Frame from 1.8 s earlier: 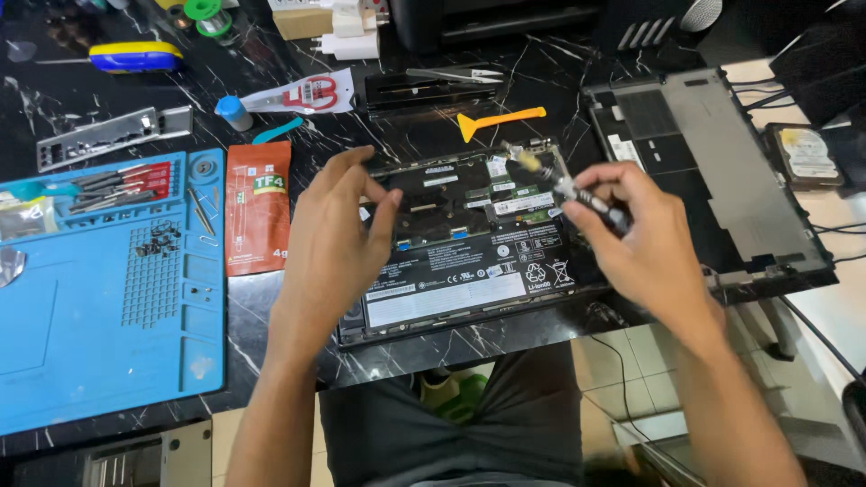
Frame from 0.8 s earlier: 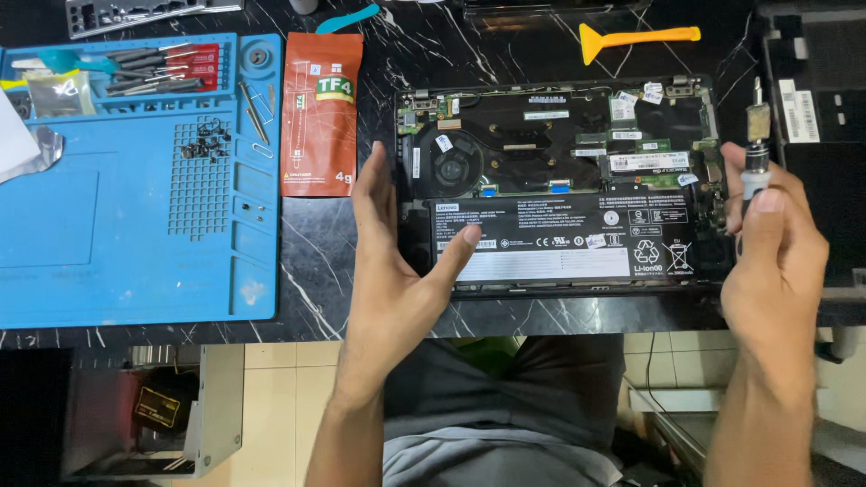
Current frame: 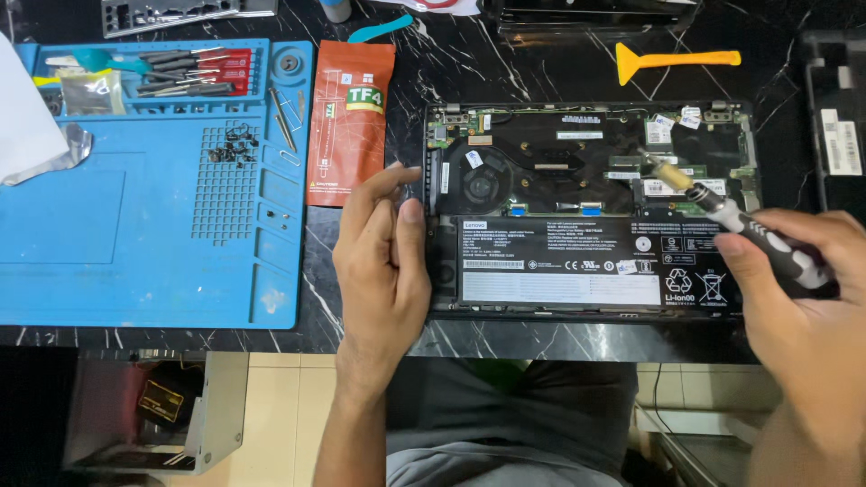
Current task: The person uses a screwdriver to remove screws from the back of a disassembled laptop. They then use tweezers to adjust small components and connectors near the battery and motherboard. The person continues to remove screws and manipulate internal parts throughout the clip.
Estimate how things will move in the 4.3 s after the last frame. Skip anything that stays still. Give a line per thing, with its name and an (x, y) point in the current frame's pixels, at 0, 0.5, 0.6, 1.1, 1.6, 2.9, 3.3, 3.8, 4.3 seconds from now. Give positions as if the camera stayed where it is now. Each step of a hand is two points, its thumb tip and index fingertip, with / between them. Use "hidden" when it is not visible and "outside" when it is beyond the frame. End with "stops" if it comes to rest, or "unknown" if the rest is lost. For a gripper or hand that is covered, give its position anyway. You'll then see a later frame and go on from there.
black and white precision screwdriver: (731, 216) (806, 177) (817, 184) outside outside (792, 200) (726, 177) (724, 158) (731, 160)
left hand: (406, 205)/(415, 234) (450, 220)/(440, 171) (453, 219)/(446, 171) (584, 260)/(577, 244) (651, 310)/(636, 275) stops
right hand: (726, 233)/(759, 224) (820, 210)/(853, 202) (829, 212)/outside outside outside (770, 181)/(840, 173) (693, 174)/(741, 155) (679, 174)/(748, 120) (703, 175)/(747, 133)

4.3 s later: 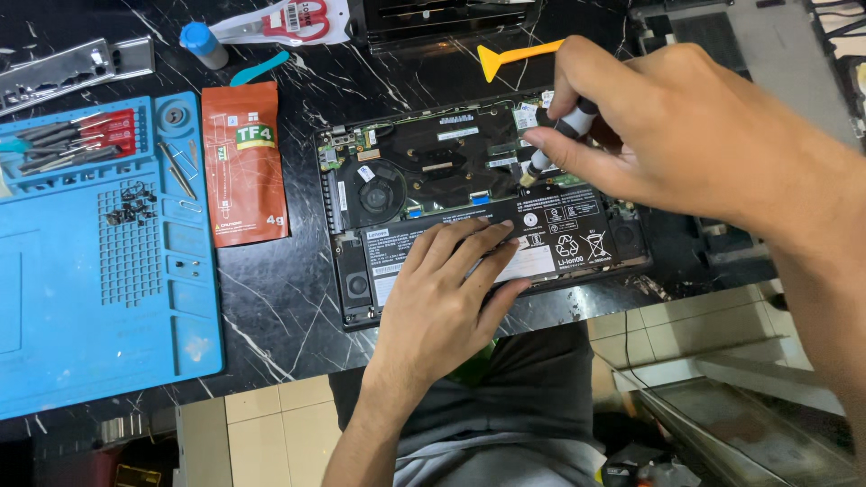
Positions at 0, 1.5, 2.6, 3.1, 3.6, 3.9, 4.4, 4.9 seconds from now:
right hand: (546, 150)/(568, 107) (549, 88)/(554, 85) (544, 114)/(537, 79) (574, 139)/(534, 80) (535, 137)/(552, 94) (580, 151)/(557, 92) (544, 118)/(559, 86) (575, 154)/(556, 92)

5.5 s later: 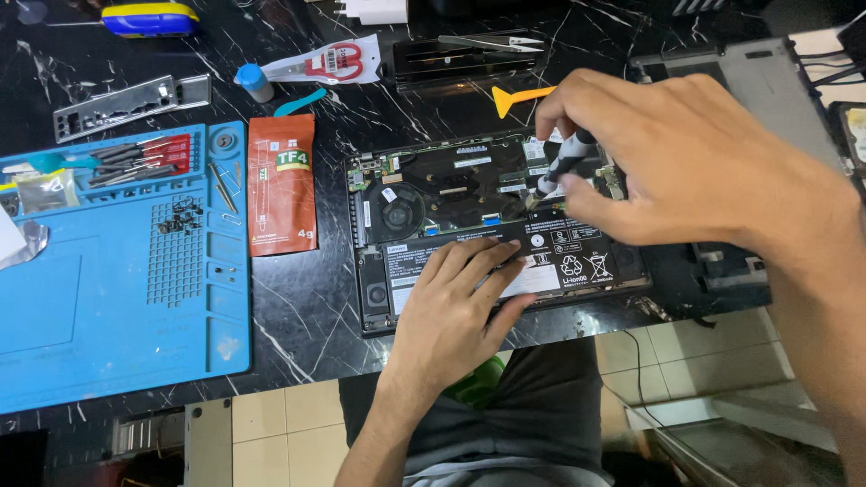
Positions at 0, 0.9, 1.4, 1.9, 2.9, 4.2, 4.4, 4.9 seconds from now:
black and white precision screwdriver: (563, 162) (567, 167) (574, 163) (680, 165) (641, 192) (568, 251) (568, 252) (505, 226)
left hand: (535, 298)/(521, 263) (535, 298)/(521, 263) (535, 298)/(522, 262) (533, 298)/(519, 263) (525, 290)/(511, 259) (464, 260)/(450, 252) (454, 259)/(445, 255) (404, 259)/(393, 247)
right hand: (572, 183)/(555, 125) (581, 187)/(567, 135) (572, 176)/(565, 121) (708, 144)/(743, 141) (669, 177)/(702, 175) (599, 259)/(628, 249) (599, 259)/(626, 250) (521, 220)/(548, 208)

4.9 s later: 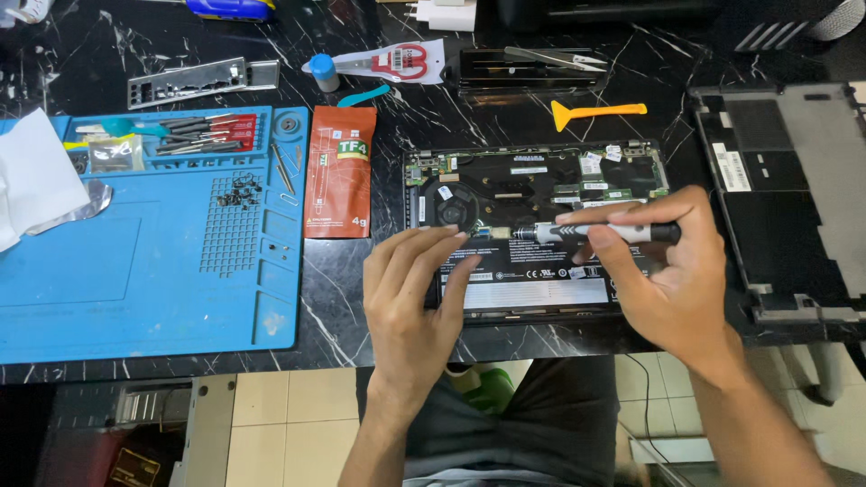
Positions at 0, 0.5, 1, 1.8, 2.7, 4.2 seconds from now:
black and white precision screwdriver: (579, 233) (547, 224) (547, 223) (483, 193) (491, 190) (468, 185)
left hand: (473, 254)/(466, 241) (471, 272)/(463, 250) (472, 274)/(462, 250) (467, 273)/(459, 251) (464, 272)/(463, 244) (470, 206)/(491, 195)
right hand: (597, 228)/(626, 219) (555, 217)/(583, 211) (549, 218)/(576, 211) (475, 205)/(470, 180) (468, 161)/(498, 162) (463, 200)/(445, 154)

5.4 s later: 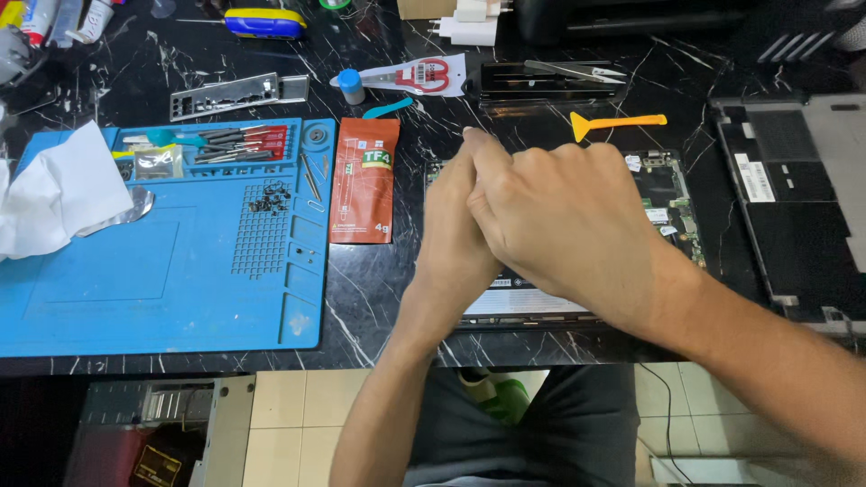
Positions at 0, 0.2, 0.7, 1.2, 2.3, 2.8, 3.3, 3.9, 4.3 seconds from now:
black and white precision screwdriver: hidden hidden hidden hidden (525, 190) (619, 183) (606, 230) (579, 235) (563, 250)
left hand: (505, 184)/(492, 181) (486, 222)/(497, 229) (502, 181)/(483, 185) (492, 217)/(508, 223) (475, 220)/(471, 203) (470, 263)/(472, 253) (503, 238)/(499, 215) (465, 230)/(484, 234) (500, 253)/(502, 249)
right hand: (489, 178)/(489, 134) (502, 167)/(499, 122) (492, 173)/(480, 115) (508, 167)/(495, 115) (500, 199)/(498, 133) (637, 163)/(656, 168) (667, 224)/(652, 226) (615, 247)/(613, 238) (592, 257)/(583, 250)

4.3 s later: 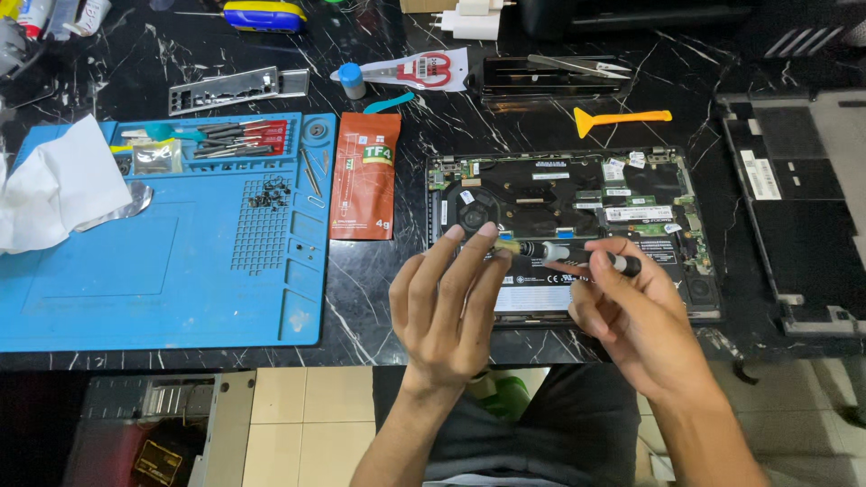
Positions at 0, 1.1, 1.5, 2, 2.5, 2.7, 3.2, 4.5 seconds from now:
black and white precision screwdriver: (566, 253) (541, 232) (533, 210) (516, 217) (471, 211) (459, 207) stops
left hand: (502, 257)/(504, 253) (450, 269)/(437, 243) (461, 274)/(417, 224) (458, 275)/(405, 223) (456, 277)/(410, 225) (454, 277)/(427, 236) (455, 277)/(438, 242) (455, 278)/(419, 234)
right hand: (595, 260)/(585, 253) (551, 221)/(581, 217) (539, 193)/(574, 173) (517, 206)/(547, 191) (451, 233)/(461, 197) (436, 239)/(462, 201) (432, 210)/(431, 192) (434, 205)/(446, 168)

